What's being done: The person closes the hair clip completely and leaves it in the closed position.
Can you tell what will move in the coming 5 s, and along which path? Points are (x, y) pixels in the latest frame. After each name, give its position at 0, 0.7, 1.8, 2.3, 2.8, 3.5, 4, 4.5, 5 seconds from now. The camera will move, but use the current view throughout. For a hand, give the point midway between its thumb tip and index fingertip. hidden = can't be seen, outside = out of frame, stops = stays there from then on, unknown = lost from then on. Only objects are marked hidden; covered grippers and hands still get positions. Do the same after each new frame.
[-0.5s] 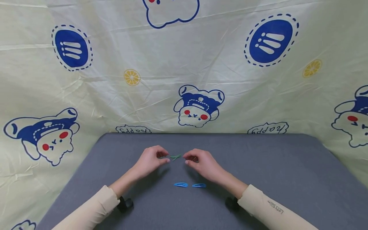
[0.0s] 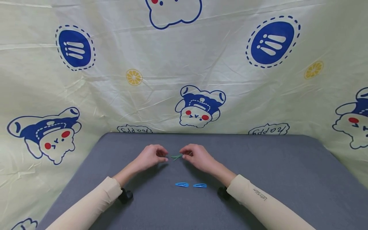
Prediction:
green hair clip: (176, 157) (176, 157) (175, 157) (179, 156) (186, 158) (198, 164) (203, 170) (206, 181) (206, 192)
left hand: (175, 156) (175, 157) (174, 157) (175, 156) (180, 158) (191, 165) (197, 171) (201, 182) (204, 191)
right hand: (188, 154) (186, 155) (184, 155) (188, 155) (195, 159) (207, 165) (212, 171) (214, 183) (215, 192)

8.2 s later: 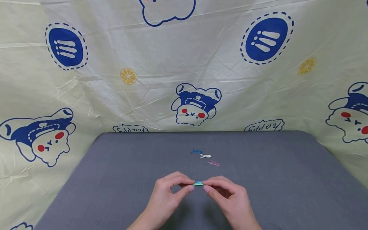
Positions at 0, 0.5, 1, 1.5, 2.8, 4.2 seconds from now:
green hair clip: (198, 184) (200, 178) (206, 175) (213, 176) (218, 180) (216, 182)
left hand: (202, 184) (202, 178) (208, 178) (214, 178) (217, 182) (214, 174)
right hand: (209, 183) (210, 177) (214, 176) (222, 176) (226, 180) (228, 174)

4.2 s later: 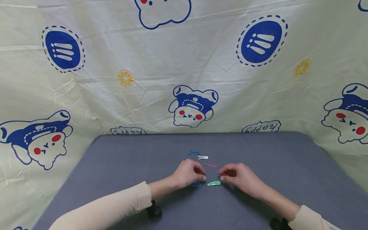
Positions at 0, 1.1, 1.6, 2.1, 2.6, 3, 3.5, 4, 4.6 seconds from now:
pink hair clip: (212, 165) (212, 165) (211, 165) (210, 164) (207, 165) (205, 167) (202, 173) (200, 182) (197, 192)
left hand: (212, 175) (207, 163) (206, 163) (204, 162) (202, 161) (200, 165) (199, 173) (200, 183) (201, 192)
right hand: (225, 175) (220, 165) (220, 164) (220, 163) (217, 165) (215, 167) (214, 174) (212, 184) (208, 192)

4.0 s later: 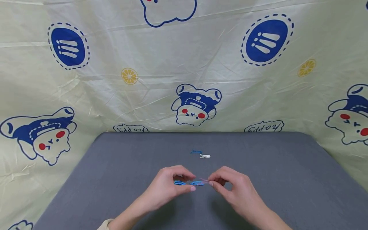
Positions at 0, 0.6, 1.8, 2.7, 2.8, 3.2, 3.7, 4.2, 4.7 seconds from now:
pink hair clip: (204, 181) (200, 190) (198, 188) (199, 193) (199, 194) (199, 192) (200, 190) (200, 189) (196, 190)
left hand: (203, 182) (204, 190) (202, 188) (202, 193) (202, 194) (202, 192) (201, 189) (201, 189) (198, 188)
right hand: (215, 182) (211, 190) (209, 189) (210, 191) (209, 192) (209, 191) (209, 186) (208, 189) (204, 189)

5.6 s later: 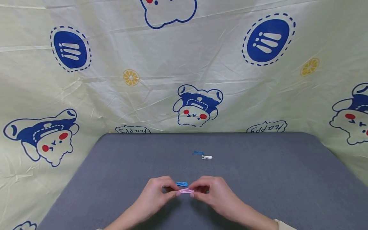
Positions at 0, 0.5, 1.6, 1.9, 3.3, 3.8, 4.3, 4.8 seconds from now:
left hand: (188, 191) (184, 191) (181, 192) (181, 191) (184, 178) (193, 165) (202, 160) (205, 158)
right hand: (195, 191) (192, 192) (191, 192) (190, 193) (202, 189) (212, 173) (216, 161) (217, 156)

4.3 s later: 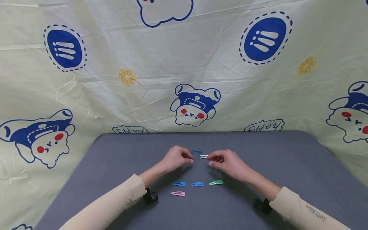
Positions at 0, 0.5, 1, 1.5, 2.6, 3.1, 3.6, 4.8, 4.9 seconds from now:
white hair clip: (204, 157) (204, 157) (204, 157) (205, 158) (204, 161) (203, 160) (202, 161) (202, 174) (202, 177)
left hand: (199, 159) (203, 157) (203, 157) (203, 158) (200, 157) (198, 160) (197, 162) (197, 176) (197, 178)
right hand: (214, 161) (215, 155) (213, 154) (213, 157) (213, 160) (212, 159) (212, 161) (214, 173) (214, 175)

